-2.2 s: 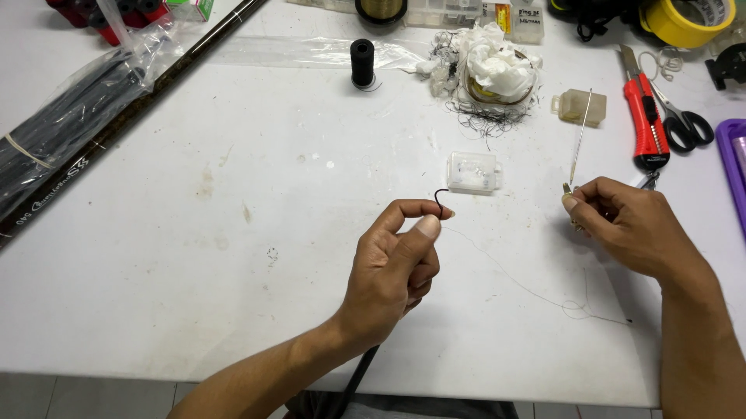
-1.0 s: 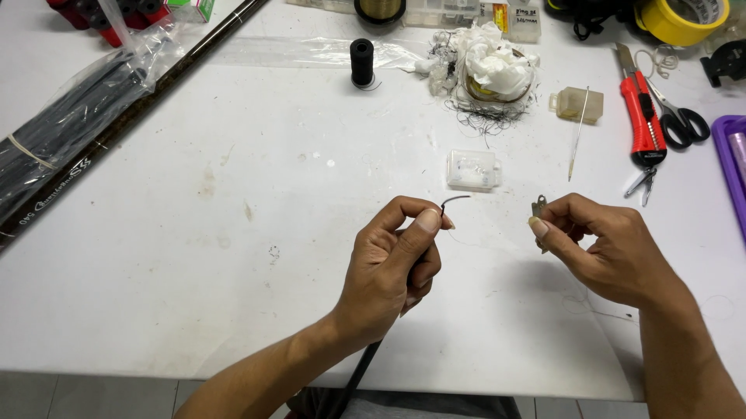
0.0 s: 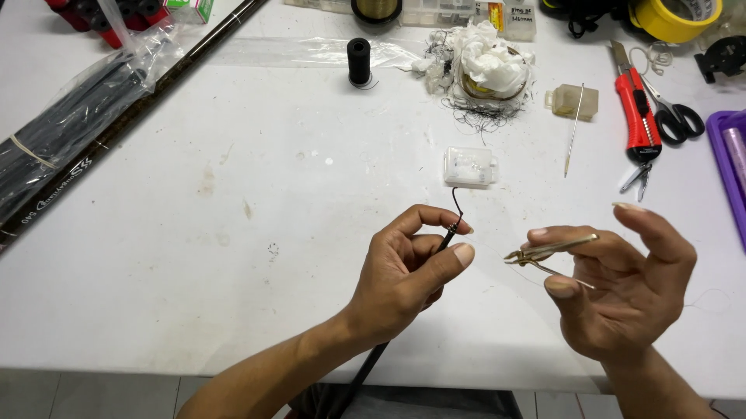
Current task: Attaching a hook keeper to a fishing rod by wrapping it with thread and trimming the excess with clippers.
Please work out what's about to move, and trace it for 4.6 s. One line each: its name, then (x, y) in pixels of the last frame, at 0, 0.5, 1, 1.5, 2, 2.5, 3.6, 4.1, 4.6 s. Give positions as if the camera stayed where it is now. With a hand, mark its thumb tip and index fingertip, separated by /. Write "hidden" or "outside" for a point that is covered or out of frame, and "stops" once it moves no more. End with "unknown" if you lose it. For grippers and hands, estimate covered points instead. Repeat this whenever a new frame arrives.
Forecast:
black telescopic fishing rod with wooden handle: (378, 351) (381, 354) (381, 354) (381, 355) (382, 355) (380, 354) (375, 340) (389, 348) (430, 311)
metal nail clippers: (544, 255) (503, 255) (497, 260) (495, 259) (496, 259) (537, 211) (555, 217) stops
left hand: (467, 250)/(464, 237) (472, 257)/(473, 257) (475, 263)/(474, 264) (476, 264)/(477, 268) (479, 266)/(477, 269) (477, 261)/(478, 265) (449, 225)/(452, 224) (411, 204)/(453, 209) (439, 227)/(470, 245)
right hand: (555, 282)/(623, 221) (503, 289)/(553, 260) (502, 295)/(549, 265) (502, 291)/(550, 267) (503, 287)/(547, 266) (531, 239)/(578, 211) (477, 241)/(468, 239) (444, 244)/(434, 236) (545, 170)/(535, 163)

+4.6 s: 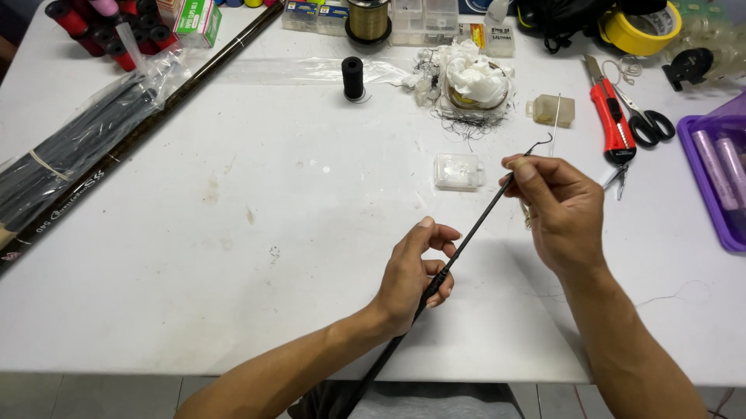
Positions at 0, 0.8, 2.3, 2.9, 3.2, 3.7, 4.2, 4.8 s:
black telescopic fishing rod with wooden handle: (422, 301) (460, 276) (437, 290) (393, 346) (394, 346) (394, 344) (388, 346) (379, 353)
left hand: (427, 221)/(458, 239) (474, 265)/(479, 255) (466, 251)/(459, 263) (464, 248)/(473, 219) (464, 250)/(473, 222) (461, 248)/(467, 227) (457, 246)/(461, 232) (454, 245)/(454, 219)
right hand: (522, 167)/(513, 162) (593, 141)/(584, 140) (508, 202)/(496, 204) (488, 224)/(480, 224) (502, 213)/(492, 217) (489, 226)/(480, 226) (498, 231)/(490, 235) (498, 255)/(494, 257)

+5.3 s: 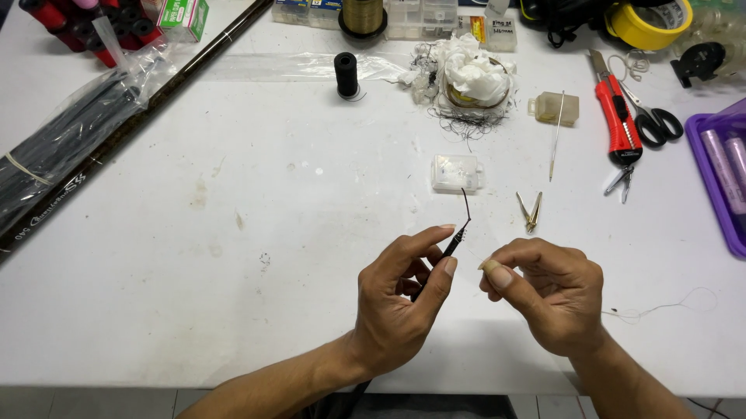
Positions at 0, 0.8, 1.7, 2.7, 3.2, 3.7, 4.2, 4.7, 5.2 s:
black telescopic fishing rod with wooden handle: (364, 385) (362, 388) (366, 386) (374, 376) (380, 371) (379, 368) (379, 367) (371, 367) (369, 366)
left hand: (451, 264)/(452, 232) (452, 265)/(455, 238) (452, 265)/(457, 239) (451, 267)/(458, 243) (452, 273)/(460, 249) (451, 274)/(454, 244) (456, 274)/(457, 242) (447, 261)/(446, 236) (445, 259)/(446, 232)
right hand: (494, 270)/(488, 273) (494, 271)/(488, 271) (496, 265)/(494, 267) (501, 253)/(501, 261) (489, 255)/(487, 261) (454, 292)/(458, 297) (449, 299)/(449, 299) (515, 176)/(522, 173) (559, 147)/(564, 162)

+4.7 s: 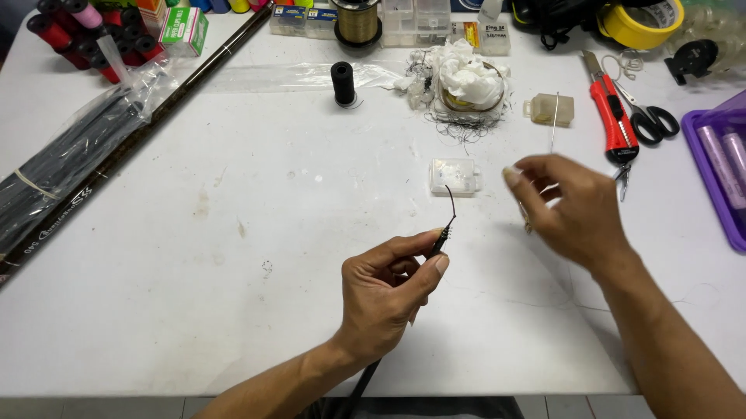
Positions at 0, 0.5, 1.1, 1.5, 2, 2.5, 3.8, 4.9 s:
long thin metal needle: (554, 132) (555, 132) (512, 182) (505, 187) (504, 186) (520, 186) (513, 255) (562, 122)
right hand: (509, 177)/(516, 173) (554, 146)/(559, 161) (529, 188)/(532, 195) (518, 192)/(520, 193) (516, 191)/(518, 194) (537, 191)/(541, 191) (550, 263)/(562, 257) (560, 144)/(568, 156)

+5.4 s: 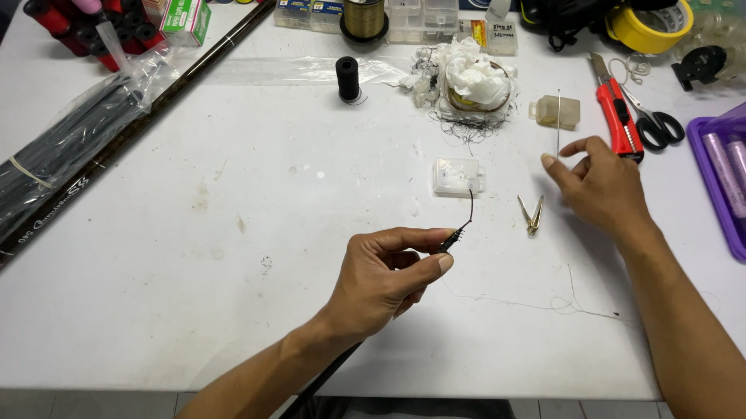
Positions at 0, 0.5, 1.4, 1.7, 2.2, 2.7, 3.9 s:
black telescopic fishing rod with wooden handle: (347, 353) (393, 271) (293, 253) (292, 250) stops
metal nail clippers: (532, 216) (535, 212) (549, 177) (547, 172) (484, 167) (471, 169) (470, 170)
left hand: (448, 260)/(455, 240) (460, 249)/(471, 229) (457, 243)/(472, 217) (453, 238)/(463, 225) (456, 236)/(470, 221) stops
right hand: (546, 160)/(565, 160) (524, 210)/(535, 224) (536, 189)/(543, 198) (556, 201)/(554, 203) (502, 234)/(513, 187) (497, 234)/(507, 188) (502, 237)/(510, 194)

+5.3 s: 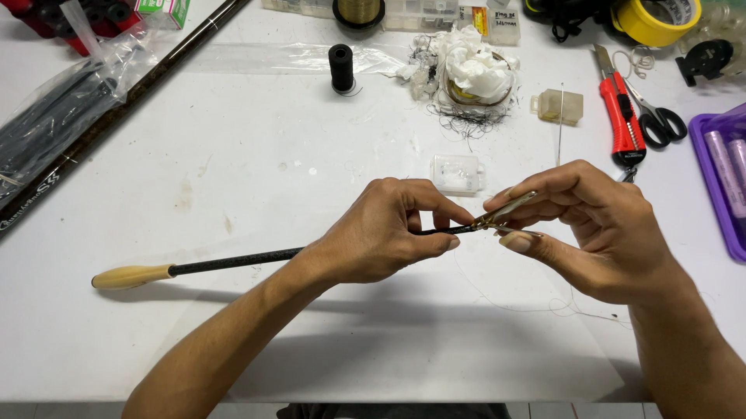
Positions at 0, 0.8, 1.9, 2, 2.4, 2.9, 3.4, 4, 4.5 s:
black telescopic fishing rod with wooden handle: (282, 255) (283, 254) (283, 254) (282, 255) (284, 251) (236, 237) (219, 238) stops
metal nail clippers: (502, 215) (503, 215) (539, 180) (550, 167) (560, 183) (530, 228) (527, 238) (528, 242) (531, 245)
left hand: (456, 243)/(473, 225) (458, 243)/(475, 226) (456, 241)/(470, 210) (456, 240)/(461, 226) (457, 233)/(459, 229) (451, 246)/(465, 242) (446, 247)/(454, 252) (440, 244)/(451, 251) (446, 246)/(463, 252)
right hand: (506, 246)/(518, 200) (511, 244)/(517, 199) (535, 207)/(569, 164) (545, 188)/(568, 149) (555, 183)/(558, 188) (553, 253)/(566, 203) (547, 266)/(561, 215) (546, 274)/(561, 219) (549, 274)/(566, 221)

